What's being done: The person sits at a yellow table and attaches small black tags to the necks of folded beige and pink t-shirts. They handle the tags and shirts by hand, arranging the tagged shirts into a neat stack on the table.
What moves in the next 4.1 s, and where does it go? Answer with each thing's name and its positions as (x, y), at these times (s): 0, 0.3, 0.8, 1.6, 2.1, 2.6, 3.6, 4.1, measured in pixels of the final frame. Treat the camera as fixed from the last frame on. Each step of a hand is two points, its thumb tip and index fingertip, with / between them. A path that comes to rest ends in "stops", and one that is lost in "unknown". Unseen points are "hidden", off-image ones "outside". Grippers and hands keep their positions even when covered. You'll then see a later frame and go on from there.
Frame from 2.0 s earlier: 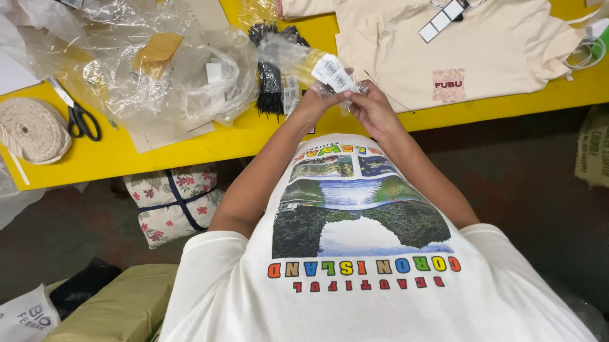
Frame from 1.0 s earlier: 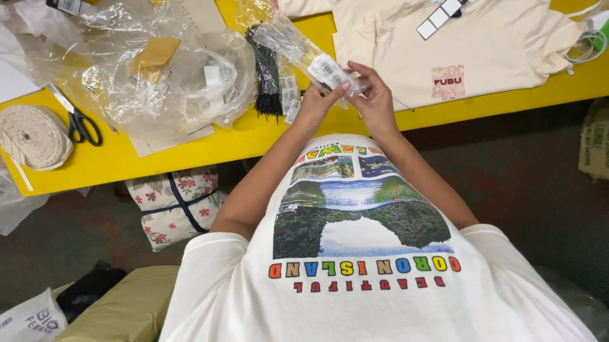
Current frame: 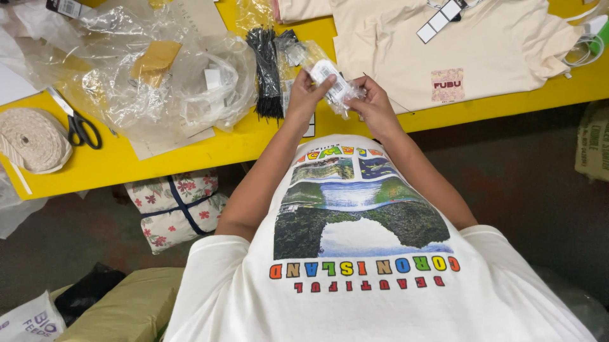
clear plastic sleeve bag: (324, 74) (321, 82) (334, 85) (337, 83) (343, 98) (344, 96) (334, 118) (334, 122)
bunch of white barcode labels: (331, 82) (328, 84) (332, 80) (337, 79) (345, 95) (347, 94) (337, 119) (336, 123)
left hand: (338, 77)/(321, 66) (346, 95)/(335, 80) (349, 92)/(340, 86) (332, 92)/(328, 77) (335, 105)/(334, 102) (333, 102)/(336, 92) (325, 127)/(324, 112) (325, 130)/(323, 118)
right hand: (343, 102)/(349, 86) (343, 105)/(348, 76) (343, 103)/(347, 75) (352, 81)/(356, 50) (362, 84)/(354, 82) (362, 81)/(351, 75) (346, 110)/(338, 115) (344, 117)/(340, 119)

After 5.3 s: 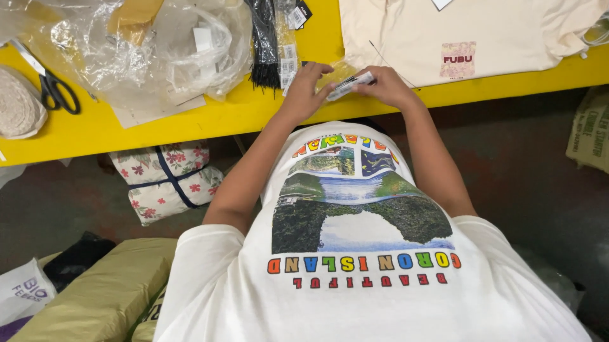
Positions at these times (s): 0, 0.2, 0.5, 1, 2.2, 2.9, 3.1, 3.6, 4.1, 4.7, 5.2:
clear plastic sleeve bag: (341, 82) (332, 97) (324, 96) stops
bunch of white barcode labels: (349, 86) (345, 85) (341, 78) (342, 80) (362, 74) (345, 78) (346, 79) (343, 80) (347, 80) (346, 82) (344, 85)
stack of small black tags: (348, 82) (339, 76) (332, 71) (332, 68) (324, 70) (317, 67) (318, 65) (323, 61) (320, 62) (313, 65) (317, 76)
left hand: (336, 83)/(333, 72) (340, 83)/(337, 73) (334, 77)/(340, 72) (332, 72)/(330, 67) (321, 69)/(330, 67) (322, 72)/(320, 62) (324, 70)/(322, 61) (330, 68)/(330, 60) (321, 64)/(321, 55) (310, 64)/(314, 57) (318, 78)/(321, 70)
right hand: (352, 89)/(352, 82) (348, 86)/(345, 79) (349, 71)/(351, 65) (357, 73)/(350, 63) (370, 61)/(366, 50) (353, 68)/(355, 54) (358, 60)/(357, 56) (349, 68)/(352, 60) (355, 70)/(358, 65) (356, 65)/(362, 62) (347, 75)/(357, 64)

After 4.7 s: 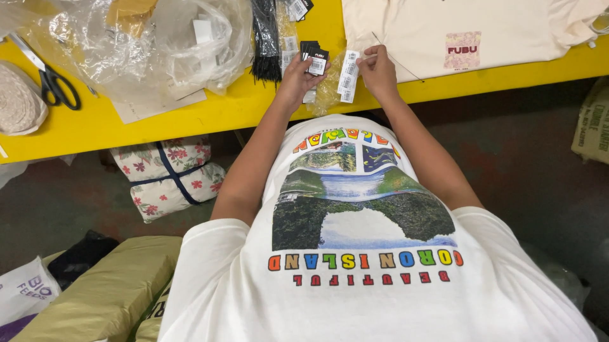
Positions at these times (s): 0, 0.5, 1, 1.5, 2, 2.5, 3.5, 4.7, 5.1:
bunch of white barcode labels: (348, 76) (346, 79) (357, 66) (347, 64) (346, 71) (340, 73) stops
stack of small black tags: (315, 59) (319, 70) (294, 91) (272, 88) (271, 84) (275, 77) (294, 61) (292, 56) (302, 56)
left hand: (312, 58)/(316, 50) (319, 72)/(322, 64) (291, 93)/(295, 80) (269, 88)/(270, 75) (267, 82)/(268, 69) (273, 77)/(274, 65) (294, 62)/(294, 52) (301, 62)/(297, 54) (314, 69)/(312, 57)
right hand: (359, 59)/(365, 55) (349, 69)/(359, 58) (365, 56)/(369, 52) (355, 53)/(359, 51) (352, 61)/(358, 58) (354, 56)/(364, 42) (323, 51)/(328, 39) (341, 51)/(340, 34) (340, 79)/(327, 66)

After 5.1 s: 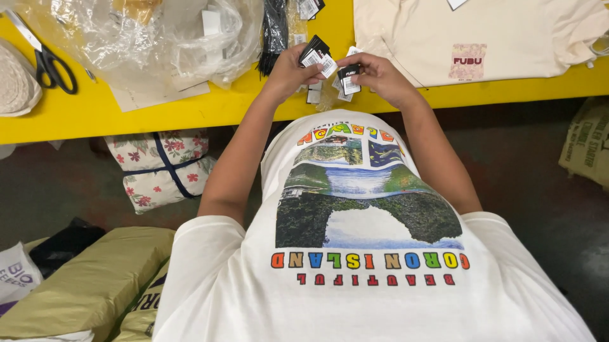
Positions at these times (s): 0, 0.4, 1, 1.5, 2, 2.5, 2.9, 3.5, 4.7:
stack of small black tags: (313, 53) (319, 52) (302, 47) (305, 48) (305, 50) (296, 45) (284, 47) (289, 53) (282, 60)
left hand: (324, 68)/(323, 56) (325, 60)/(327, 51) (302, 51)/(307, 43) (306, 53)/(309, 45) (305, 55)/(284, 43) (298, 50)/(296, 40) (286, 50)/(284, 41) (291, 51)/(295, 44) (278, 57)/(284, 52)
right hand: (350, 79)/(339, 65) (369, 74)/(360, 51) (378, 91)/(372, 68) (376, 96)/(371, 73) (372, 97)/(366, 74) (374, 96)/(369, 72) (377, 93)/(373, 69) (377, 92)/(372, 71) (369, 96)/(360, 77)

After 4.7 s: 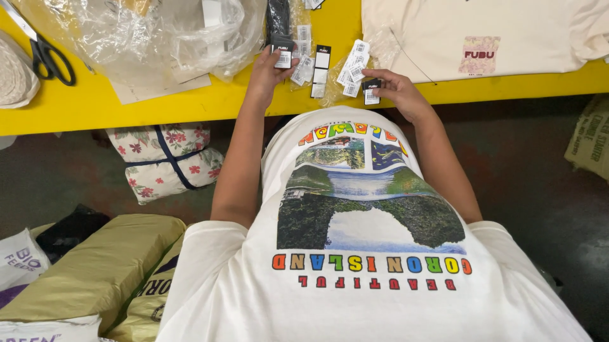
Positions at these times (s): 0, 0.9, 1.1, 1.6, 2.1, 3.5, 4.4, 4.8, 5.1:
stack of small black tags: (282, 53) (275, 54) (279, 53) (295, 49) (317, 45) (354, 43) (351, 50) (386, 28) (449, 25)
small black barcode tag: hidden hidden hidden hidden hidden hidden (320, 50) (366, 29) (423, 13)
long black and white tag: hidden hidden hidden hidden hidden (314, 41) (325, 49) (316, 53) (315, 51)
left hand: (278, 50)/(284, 44) (272, 50)/(278, 42) (276, 48)/(280, 40) (293, 51)/(298, 40) (317, 48)/(315, 39) (322, 49)/(322, 37) (333, 62)/(329, 47) (313, 52)/(323, 46) (313, 49)/(320, 43)
right hand: (371, 92)/(362, 72) (375, 92)/(366, 72) (379, 93)/(368, 71) (385, 69)/(386, 47) (348, 54)/(352, 38) (355, 42)/(359, 30) (350, 52)/(349, 40) (384, 31)/(383, 17) (450, 23)/(454, 15)

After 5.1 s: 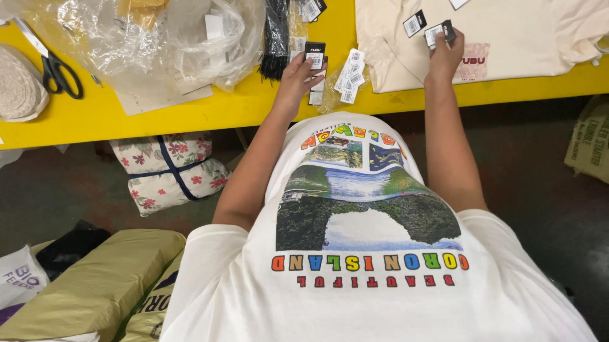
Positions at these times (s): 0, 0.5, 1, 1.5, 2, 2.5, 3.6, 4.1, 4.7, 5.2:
bunch of white barcode labels: (350, 75) (350, 75) (353, 79) (327, 4) (321, 8) (321, 8) (321, 8) (321, 8) hidden hidden
stack of small black tags: (440, 35) (374, 51) (390, 76) (391, 77) (372, 72) (356, 81) (356, 81) (356, 81) (356, 81) hidden
small black barcode tag: (414, 24) (414, 24) (414, 24) (414, 24) (414, 24) (414, 24) (416, 30) (401, 34) (402, 25) (388, 26)
long black and white tag: (314, 60) (320, 68) (326, 76) (326, 76) (326, 76) (326, 76) (326, 76) (326, 76) (326, 76) hidden
left hand: (311, 60)/(318, 54) (353, 59)/(336, 47) (356, 81)/(347, 68) outside (307, 15)/(303, 4) (297, 75)/(295, 72) (340, 82)/(358, 85) (333, 79)/(337, 78) (404, 26)/(395, 4) (394, 34)/(386, 23)
right hand: (441, 33)/(444, 26) (375, 51)/(382, 42) (392, 74)/(398, 64) (395, 75)/(401, 65) (374, 72)/(376, 59) (402, 62)/(402, 46) (425, 36)/(417, 38) (384, 50)/(395, 34) (404, 43)/(401, 38) (438, 46)/(429, 43)

